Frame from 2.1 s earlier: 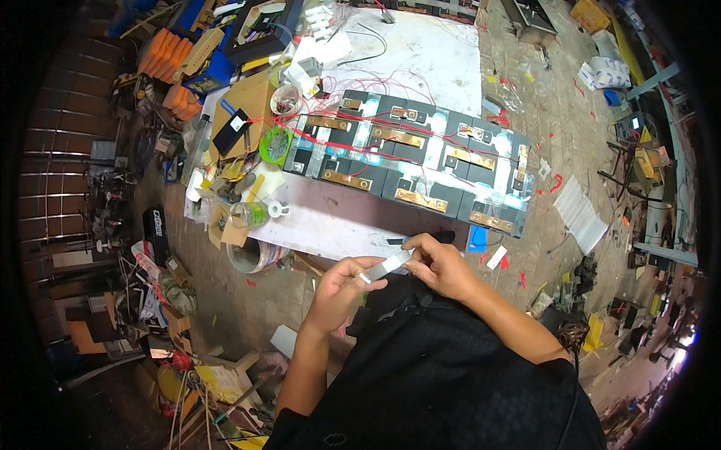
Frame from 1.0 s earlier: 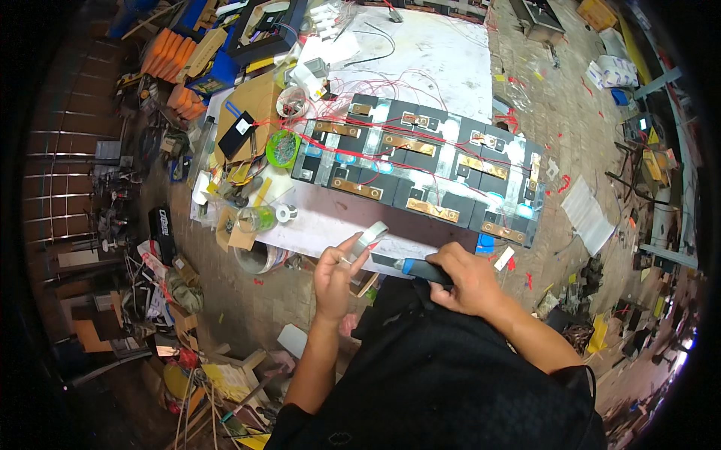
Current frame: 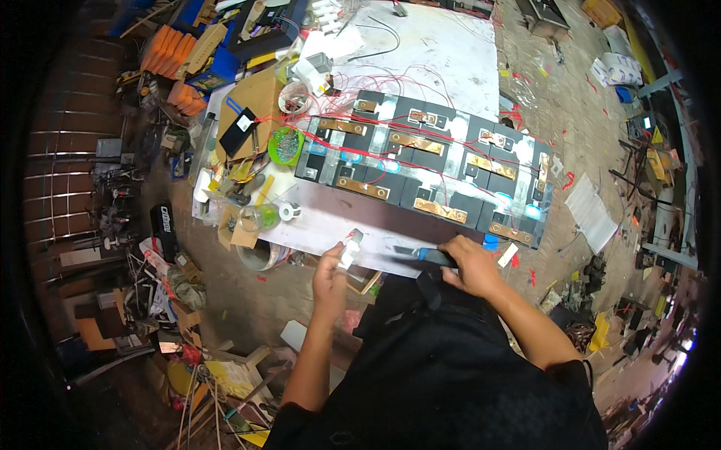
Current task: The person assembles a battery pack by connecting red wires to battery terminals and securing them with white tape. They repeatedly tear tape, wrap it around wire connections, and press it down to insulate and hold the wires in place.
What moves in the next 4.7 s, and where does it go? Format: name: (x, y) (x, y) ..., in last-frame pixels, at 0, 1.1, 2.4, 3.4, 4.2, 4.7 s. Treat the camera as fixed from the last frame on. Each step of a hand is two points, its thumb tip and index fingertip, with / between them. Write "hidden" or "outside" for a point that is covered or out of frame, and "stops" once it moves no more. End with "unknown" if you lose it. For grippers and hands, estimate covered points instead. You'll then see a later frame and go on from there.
strip of white tape: hidden (382, 241) (365, 115) (364, 119) (353, 121) (351, 121)
bundle of red wires: (342, 118) (342, 118) (353, 130) (355, 122) (349, 121) (348, 121)
left hand: (344, 269)/(347, 268) (368, 243)/(384, 246) (336, 130)/(342, 130) (346, 122)/(349, 122) (343, 122)/(347, 126) (340, 128)/(345, 127)
right hand: (446, 269)/(443, 249) (398, 242)/(390, 232) (379, 116)/(383, 114) (373, 118)/(377, 121) (354, 119)/(365, 125) (352, 118)/(366, 122)

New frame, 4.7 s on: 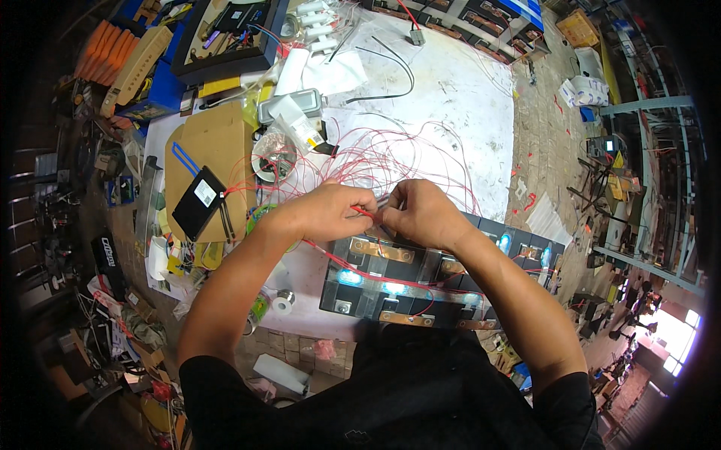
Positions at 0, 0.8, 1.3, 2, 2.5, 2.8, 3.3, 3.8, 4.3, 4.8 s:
right hand: (383, 217)/(396, 218) (384, 209)/(393, 209) (382, 212)/(385, 210) (382, 233)/(395, 234) (381, 234)/(387, 234) (382, 235)/(387, 228) (379, 233)/(383, 224) (387, 218)/(392, 222) (390, 234)/(393, 227) (379, 230)/(385, 226)

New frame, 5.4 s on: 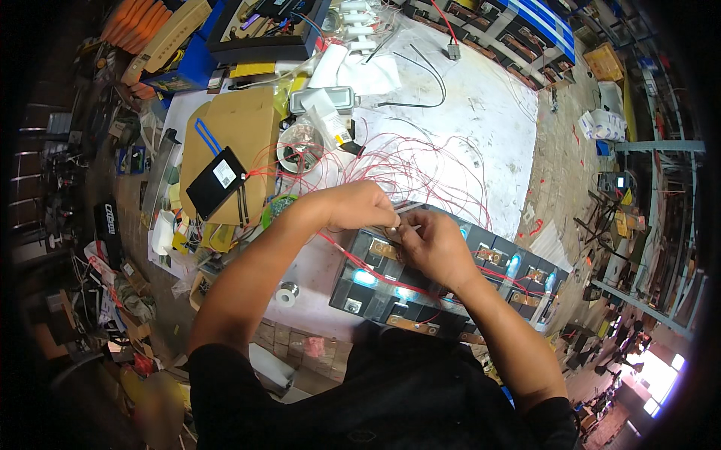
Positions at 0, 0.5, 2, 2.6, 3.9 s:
roll of white tape: hidden hidden hidden (399, 341) (483, 327)
bundle of red wires: (393, 228) (394, 227) (386, 217) (408, 237) (408, 237)
left hand: (393, 224)/(381, 233) (395, 221)/(388, 232) (373, 214)/(372, 212) (359, 326)/(355, 322) (476, 381)/(484, 376)
right hand: (401, 231)/(402, 231) (396, 241)/(408, 228) (401, 242)/(404, 235) (460, 344)/(457, 335) (500, 367)/(504, 344)

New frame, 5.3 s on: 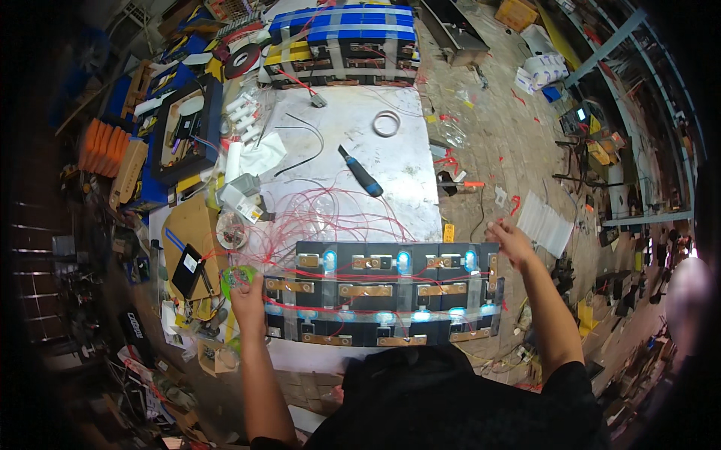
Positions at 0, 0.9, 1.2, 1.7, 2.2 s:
battery pack with copper busbars: (381, 294) (382, 294) (379, 292) (380, 300) (377, 320)
bundle of red wires: (293, 272) (292, 274) (285, 272) (286, 283) (286, 332)
left hand: (255, 275)/(252, 287) (263, 268)/(270, 281) (265, 266)/(274, 282) (267, 279)/(276, 292) (258, 312)/(270, 315)
right hand: (485, 223)/(482, 229) (466, 227)/(456, 243) (471, 228)/(462, 235) (485, 221)/(468, 235) (489, 239)/(481, 243)

